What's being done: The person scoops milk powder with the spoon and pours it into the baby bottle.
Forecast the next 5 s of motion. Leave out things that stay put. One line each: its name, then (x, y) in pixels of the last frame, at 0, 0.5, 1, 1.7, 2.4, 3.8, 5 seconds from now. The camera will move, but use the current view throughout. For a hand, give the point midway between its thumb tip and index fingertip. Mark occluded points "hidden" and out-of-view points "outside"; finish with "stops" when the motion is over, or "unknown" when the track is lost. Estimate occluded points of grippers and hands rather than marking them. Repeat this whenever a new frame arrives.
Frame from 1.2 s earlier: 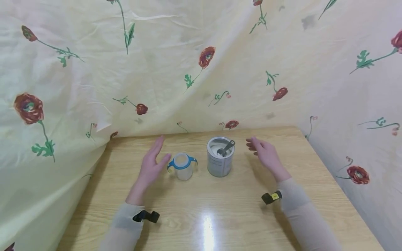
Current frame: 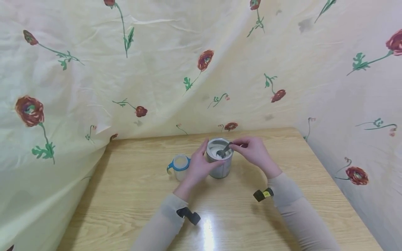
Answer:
right hand: (237, 146) (235, 147) (232, 147) (230, 153) (229, 152) (246, 143) (249, 143)

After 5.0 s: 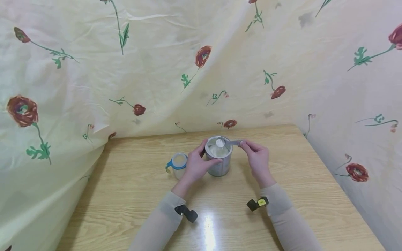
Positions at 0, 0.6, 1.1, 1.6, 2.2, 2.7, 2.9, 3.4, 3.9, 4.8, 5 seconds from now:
metal measuring spoon: (229, 143) (228, 143) (229, 142) (228, 144) (227, 144) (226, 144) (225, 143) (223, 141) (217, 142) (194, 146) (185, 148)
baby bottle with blue handles: (180, 166) (180, 166) (180, 166) (180, 166) (180, 166) (180, 166) (180, 166) (180, 166) (181, 166) (175, 167) (171, 169)
left hand: (220, 148) (220, 148) (220, 148) (220, 148) (220, 148) (214, 147) (207, 147) (185, 153) (184, 159) (179, 161) (176, 162)
right hand: (248, 141) (248, 141) (246, 142) (245, 145) (245, 144) (244, 144) (244, 144) (242, 144) (236, 144) (214, 148) (204, 150)

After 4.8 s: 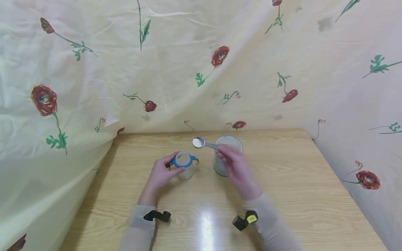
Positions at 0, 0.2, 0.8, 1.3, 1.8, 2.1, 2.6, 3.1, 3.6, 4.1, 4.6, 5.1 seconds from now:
metal measuring spoon: (207, 144) (197, 147) (190, 152) (190, 154) (187, 160) stops
right hand: (227, 148) (217, 149) (208, 154) (208, 154) (202, 160) (199, 164) (198, 164) (198, 164) (198, 165) (200, 162) stops

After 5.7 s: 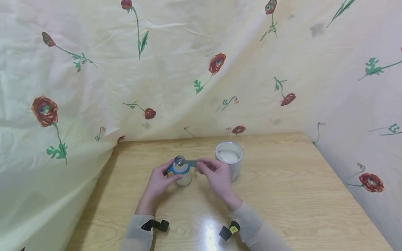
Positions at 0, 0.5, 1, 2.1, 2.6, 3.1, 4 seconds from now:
metal measuring spoon: (187, 162) (194, 158) (213, 148) (240, 147) (238, 148) (232, 149) (235, 157)
left hand: (186, 167) (187, 163) (192, 158) (228, 152) stops
right hand: (204, 162) (213, 158) (233, 148) (257, 145) (249, 150) (245, 153) (243, 158)

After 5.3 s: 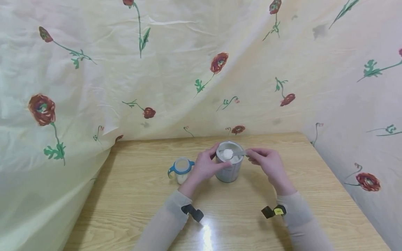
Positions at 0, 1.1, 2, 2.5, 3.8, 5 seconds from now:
left hand: (231, 152) (231, 153) (231, 153) (231, 152) (232, 152) (214, 150)

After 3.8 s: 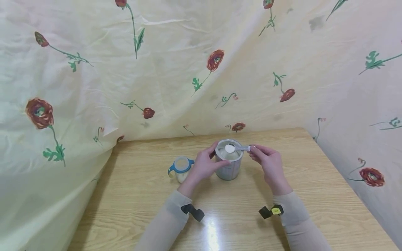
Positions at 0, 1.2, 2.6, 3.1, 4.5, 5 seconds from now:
metal measuring spoon: (239, 149) (234, 144) (200, 151) (189, 159) (188, 161) (187, 162)
left hand: (231, 150) (212, 148) (183, 164) stops
right hand: (256, 146) (253, 144) (219, 151) (208, 156) (203, 159) (200, 162)

